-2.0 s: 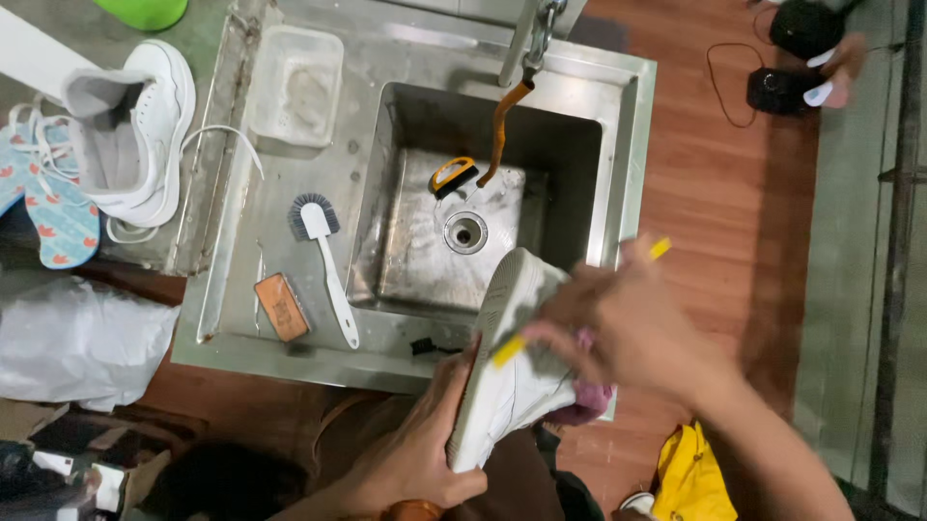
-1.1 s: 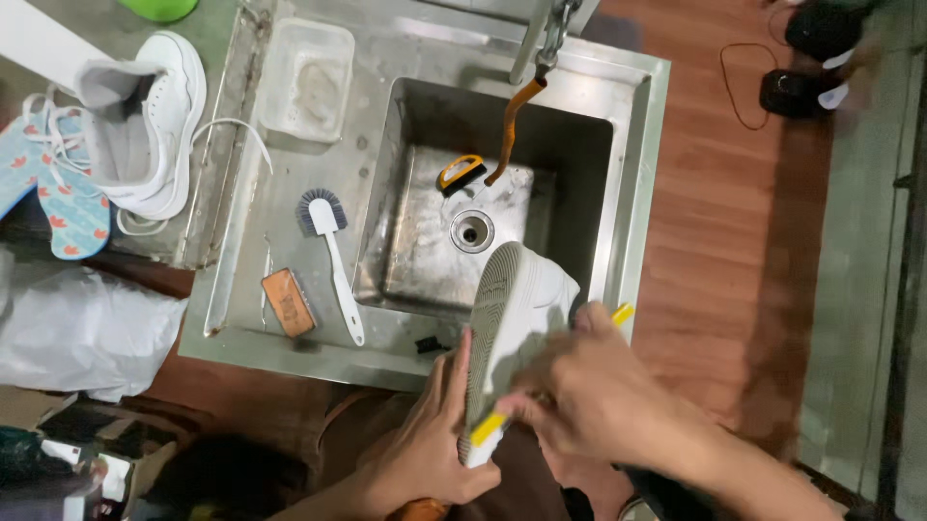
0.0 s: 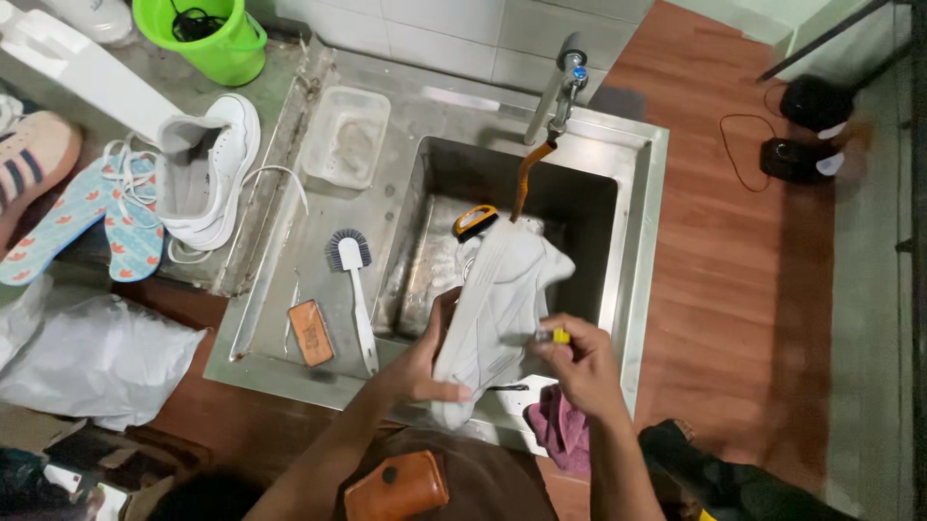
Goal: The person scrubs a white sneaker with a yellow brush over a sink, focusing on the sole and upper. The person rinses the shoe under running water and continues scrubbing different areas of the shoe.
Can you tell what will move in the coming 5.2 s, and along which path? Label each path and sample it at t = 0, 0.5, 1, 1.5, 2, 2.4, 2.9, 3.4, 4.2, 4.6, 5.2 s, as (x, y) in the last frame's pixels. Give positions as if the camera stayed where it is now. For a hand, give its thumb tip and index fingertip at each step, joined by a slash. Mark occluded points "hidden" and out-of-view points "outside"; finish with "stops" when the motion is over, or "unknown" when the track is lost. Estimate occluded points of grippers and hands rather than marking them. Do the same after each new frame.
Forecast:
white sneaker without laces: (495, 316) (482, 373) (483, 397) (467, 394) (481, 400) (488, 386) (483, 378) (482, 374) (468, 381) (468, 370) (461, 369)
thin yellow brush: (568, 340) (606, 399) (553, 328) (535, 325) (507, 322) (548, 293) (540, 285) (542, 278) (529, 318) (543, 283) (509, 325)
left hand: (468, 408)/(462, 294) (490, 400)/(483, 300) (498, 422)/(493, 316) (486, 418)/(472, 312) (498, 423)/(479, 319) (498, 411)/(477, 313) (498, 401)/(467, 310) (497, 397)/(469, 308) (484, 412)/(458, 302) (479, 405)/(449, 295) (477, 400)/(448, 297)
right hand: (529, 345)/(529, 339) (572, 417)/(596, 377) (516, 360)/(529, 345) (486, 365)/(506, 356) (460, 369)/(479, 359) (503, 333)/(531, 325) (496, 321)/(523, 316) (495, 310)/(523, 307) (492, 351)/(514, 350) (502, 310)/(525, 307) (469, 353)/(490, 354)

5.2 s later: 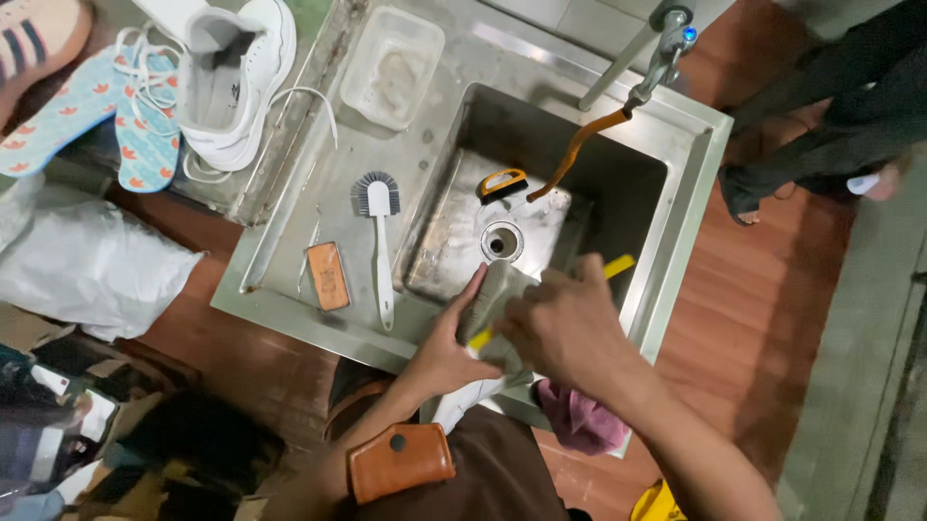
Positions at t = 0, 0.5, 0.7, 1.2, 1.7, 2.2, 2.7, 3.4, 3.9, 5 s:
white sneaker without laces: (490, 340) (496, 346) (508, 344) (515, 360) (514, 358) (517, 364) (513, 368) (508, 374) (498, 366) (485, 349)
thin yellow brush: (550, 302) (570, 286) (597, 260) (617, 246) (596, 256) (568, 285) (591, 276) (574, 299) (582, 308) (566, 288)
left hand: (503, 373)/(485, 264) (508, 380)/(490, 267) (503, 383)/(491, 267) (498, 408)/(503, 281) (502, 398)/(500, 287) (498, 412)/(500, 292) (491, 406)/(500, 297) (495, 412)/(502, 298) (494, 401)/(500, 289) (494, 365)/(477, 264)
right hand: (505, 326)/(526, 329) (522, 300)/(534, 307) (561, 269)/(568, 281) (571, 262)/(591, 270) (546, 278)/(566, 281) (528, 307)/(543, 309) (564, 287)/(576, 303) (536, 329)/(546, 332) (533, 350)/(553, 347) (504, 321)/(529, 317)

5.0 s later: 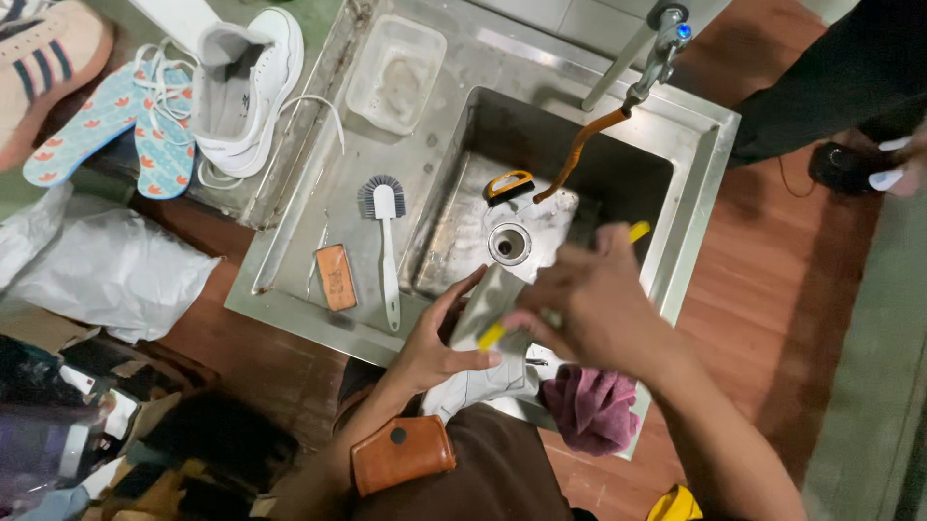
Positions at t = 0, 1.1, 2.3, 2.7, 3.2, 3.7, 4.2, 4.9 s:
white sneaker without laces: (485, 347) (491, 321) (491, 328) (480, 326) (493, 354) (443, 365) (383, 355) (376, 366)
thin yellow brush: (562, 287) (567, 217) (574, 202) (593, 200) (562, 348) (498, 397) (519, 340) (464, 359)
left hand: (494, 364)/(478, 264) (504, 339)/(472, 254) (498, 353)/(470, 255) (481, 365)/(457, 257) (444, 391)/(497, 293) (459, 393)/(432, 311) (371, 384)/(323, 327) (366, 401)/(336, 353)
right hand: (501, 319)/(526, 316) (523, 239)/(540, 245) (530, 221)/(550, 225) (556, 199)/(569, 216) (540, 362)/(533, 330) (481, 390)/(480, 368) (528, 340)/(522, 334) (451, 352)/(448, 359)

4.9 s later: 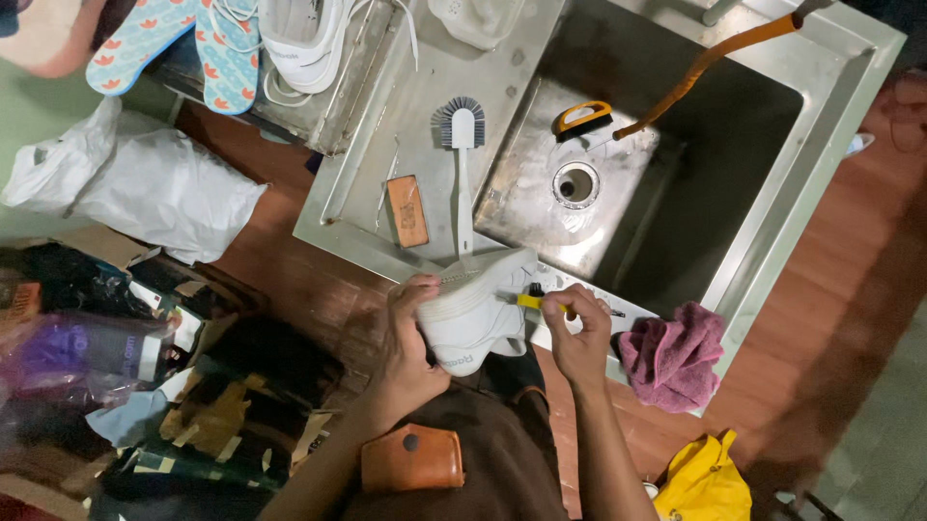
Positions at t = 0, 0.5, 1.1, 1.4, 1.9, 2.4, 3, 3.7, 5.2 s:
white sneaker without laces: (471, 307) (509, 303) (485, 308) (492, 311) (511, 310) (509, 314) (509, 307) (503, 302) (573, 305)
thin yellow brush: (558, 305) (565, 318) (549, 292) (543, 297) (564, 283) (568, 274) (562, 278) (569, 286) (677, 274)
left hand: (457, 341)/(434, 291) (491, 349)/(491, 288) (457, 343)/(436, 289) (496, 383)/(453, 296) (515, 400)/(472, 294) (495, 339)/(471, 297) (515, 344)/(473, 282) (505, 364)/(469, 275) (565, 334)/(567, 269)
right hand: (544, 297)/(538, 304) (535, 321)/(551, 337) (524, 298)/(543, 312) (516, 301)/(539, 317) (539, 290)/(561, 302) (550, 277)/(565, 294) (541, 281)/(558, 299) (547, 284)/(566, 309) (630, 284)/(649, 294)

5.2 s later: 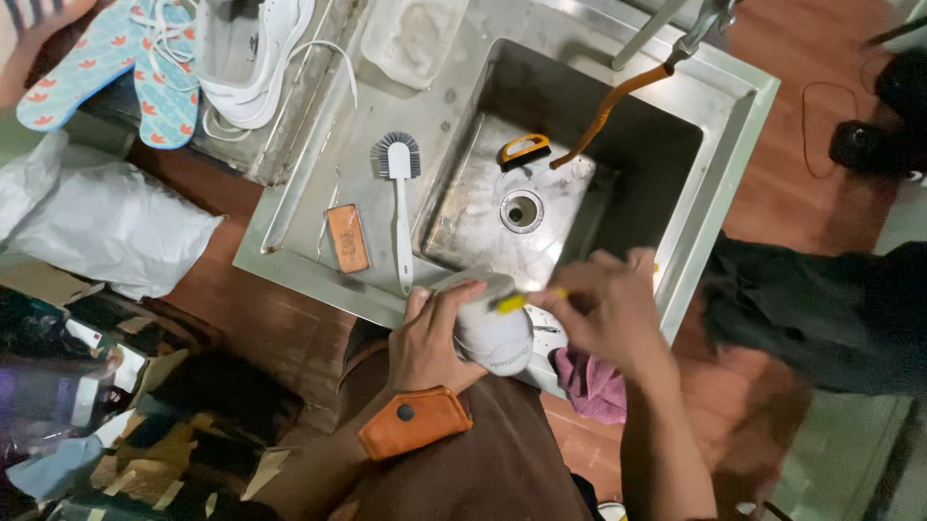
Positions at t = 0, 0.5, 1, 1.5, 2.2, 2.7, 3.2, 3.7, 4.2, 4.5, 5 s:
white sneaker without laces: (490, 321) (486, 320) (474, 322) (463, 323) (451, 325) (442, 331) (443, 331) (439, 327) (435, 326) (442, 325) (466, 317)
thin yellow brush: (572, 288) (558, 311) (540, 312) (563, 281) (521, 297) (514, 280) (495, 295) (496, 291) (503, 289) (516, 281) (532, 286)
left hand: (486, 350)/(481, 287) (485, 344)/(482, 288) (474, 348)/(461, 284) (449, 355)/(435, 294) (440, 366)/(426, 298) (441, 388)/(412, 304) (433, 374)/(416, 300) (430, 368)/(406, 285) (419, 372)/(394, 282) (435, 359)/(411, 283) (457, 346)/(450, 277)
right hand: (531, 298)/(551, 308) (504, 323)/(532, 334) (510, 311)/(524, 322) (530, 292)/(542, 306) (492, 316)/(503, 319) (494, 293)/(504, 296) (472, 310)/(481, 317) (474, 307)/(483, 313) (484, 293)/(493, 306) (496, 291)/(507, 304) (505, 299)/(526, 309)

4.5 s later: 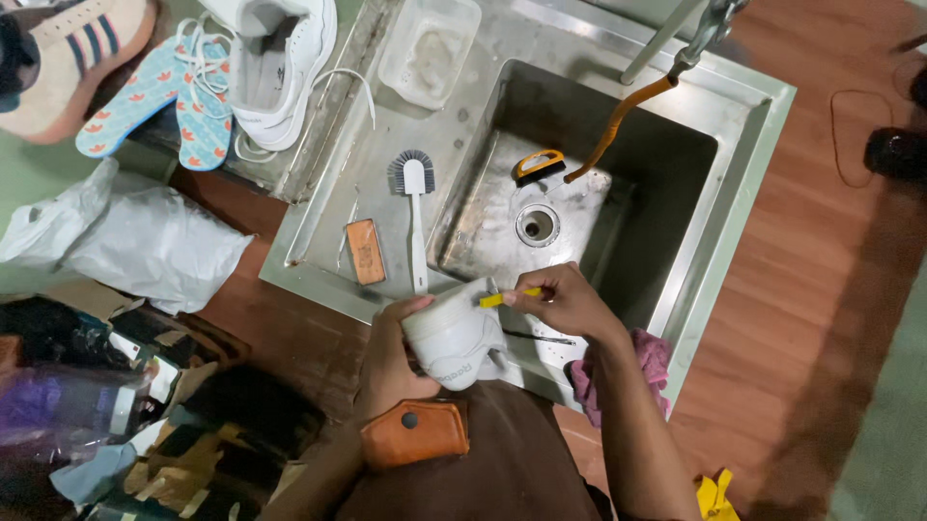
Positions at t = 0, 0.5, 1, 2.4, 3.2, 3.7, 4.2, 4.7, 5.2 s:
white sneaker without laces: (453, 336) (476, 328) (489, 332) (509, 323) (504, 322) (500, 320) (480, 314) (463, 259) (505, 289)
thin yellow brush: (526, 292) (540, 296) (591, 289) (635, 274) (608, 258) (558, 287) (586, 261) (588, 274) (640, 205)
left hand: (447, 370)/(423, 295) (469, 357)/(461, 289) (476, 352)/(474, 292) (505, 348)/(496, 282) (498, 349)/(489, 282) (495, 345)/(485, 278) (477, 342)/(459, 271) (392, 241)/(365, 234) (444, 395)/(447, 261)
right hand: (506, 302)/(518, 315) (513, 309)/(534, 319) (558, 298)/(575, 306) (583, 287)/(603, 298) (567, 275)/(587, 284) (531, 305)/(541, 313) (569, 264)/(585, 280) (553, 326)/(586, 282) (618, 215)/(608, 215)

